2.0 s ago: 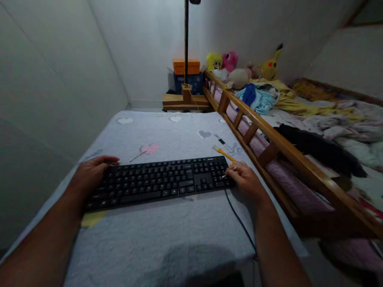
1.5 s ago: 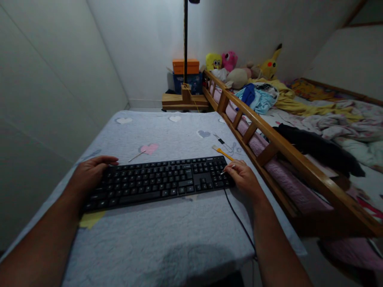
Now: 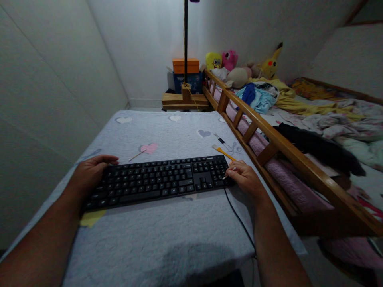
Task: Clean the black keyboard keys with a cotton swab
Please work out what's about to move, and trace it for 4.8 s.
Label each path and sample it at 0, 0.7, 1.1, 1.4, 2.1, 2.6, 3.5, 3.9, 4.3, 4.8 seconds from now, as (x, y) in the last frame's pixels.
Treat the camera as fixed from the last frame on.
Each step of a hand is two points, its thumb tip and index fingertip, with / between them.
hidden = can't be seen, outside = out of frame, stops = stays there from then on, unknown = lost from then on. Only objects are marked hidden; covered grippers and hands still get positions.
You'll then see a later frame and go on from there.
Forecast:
white-tipped cotton swab: (229, 175) (229, 180) (228, 174) (228, 167) (228, 160) (229, 164) (229, 160) (230, 164) (230, 168) (232, 173)
right hand: (228, 171)/(227, 178) (228, 174)/(229, 183) (227, 170)/(226, 176) (230, 165)/(226, 169) (228, 162)/(222, 162) (230, 164)/(224, 166) (228, 162)/(222, 163) (229, 166)/(223, 167) (231, 172)/(224, 171) (234, 173)/(228, 176)

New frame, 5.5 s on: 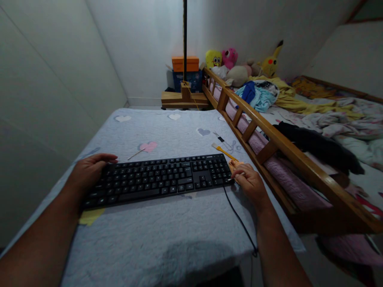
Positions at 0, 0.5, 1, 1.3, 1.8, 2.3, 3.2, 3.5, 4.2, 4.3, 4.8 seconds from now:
right hand: (236, 174)/(233, 180) (234, 170)/(231, 174) (235, 172)/(233, 179) (235, 173)/(234, 181) (234, 171)/(230, 174) (235, 173)/(235, 181) (232, 171)/(228, 172) (234, 171)/(231, 176) (235, 174)/(233, 181) (234, 174)/(234, 182) (231, 176)/(229, 182)

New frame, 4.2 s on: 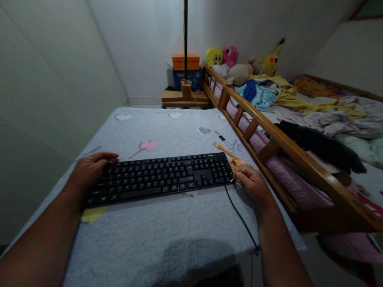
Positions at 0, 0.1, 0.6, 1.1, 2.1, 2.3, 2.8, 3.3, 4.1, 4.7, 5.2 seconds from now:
white-tipped cotton swab: (236, 178) (236, 177) (233, 178) (238, 177) (234, 178) (232, 179) (235, 179) (240, 176) (238, 169) (236, 163) (235, 157)
right hand: (236, 172)/(235, 180) (236, 172)/(235, 180) (232, 174)/(230, 181) (238, 173)/(237, 180) (234, 174)/(234, 181) (232, 174)/(230, 182) (234, 174)/(233, 181) (240, 172)/(240, 179) (238, 167)/(234, 170) (232, 158)/(232, 165) (231, 154)/(229, 160)

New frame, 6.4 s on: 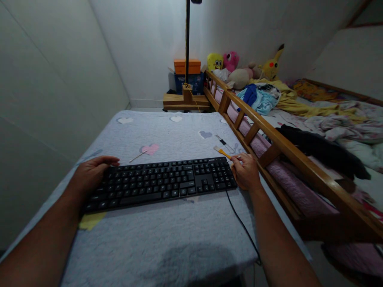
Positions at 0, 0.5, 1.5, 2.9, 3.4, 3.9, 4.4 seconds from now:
white-tipped cotton swab: (235, 161) (233, 160) (231, 158) (229, 158) (224, 159) (220, 161) (217, 164)
right hand: (233, 157)/(230, 163) (230, 158)/(226, 163) (227, 159)/(224, 162) (227, 158)/(224, 161) (220, 160)/(218, 163) (217, 161)/(214, 164) (214, 163)/(212, 166)

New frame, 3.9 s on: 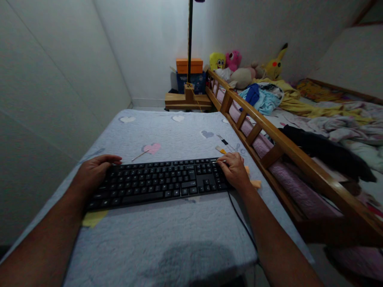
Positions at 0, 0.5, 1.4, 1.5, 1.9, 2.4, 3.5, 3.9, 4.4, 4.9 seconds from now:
white-tipped cotton swab: (222, 161) (219, 164) (219, 164) (219, 165) (219, 169) (222, 178) (224, 188) (227, 187) (226, 188) (235, 186)
right hand: (219, 161)/(216, 164) (216, 163)/(213, 166) (216, 164)/(213, 165) (216, 164)/(213, 167) (216, 169)/(214, 172) (219, 177)/(218, 181) (224, 185)/(223, 191) (228, 185)/(227, 190) (227, 184)/(226, 191) (235, 182)/(234, 188)

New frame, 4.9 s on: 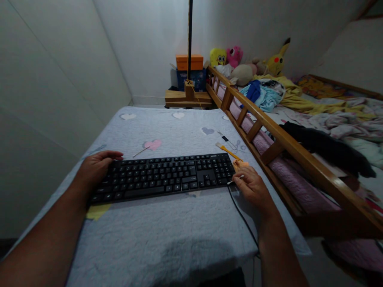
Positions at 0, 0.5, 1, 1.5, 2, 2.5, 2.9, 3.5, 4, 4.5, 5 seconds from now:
white-tipped cotton swab: (235, 181) (236, 180) (240, 179) (243, 178) (245, 178) (246, 175) (243, 171) (241, 179) (236, 172) (232, 164) (231, 159)
right hand: (235, 177)/(234, 183) (236, 176)/(236, 183) (241, 175)/(240, 182) (245, 174)/(244, 180) (246, 174)/(245, 181) (245, 172)/(244, 178) (242, 169)/(239, 173) (241, 174)/(241, 181) (235, 168)/(235, 174) (232, 159)/(233, 165) (232, 155)/(231, 160)

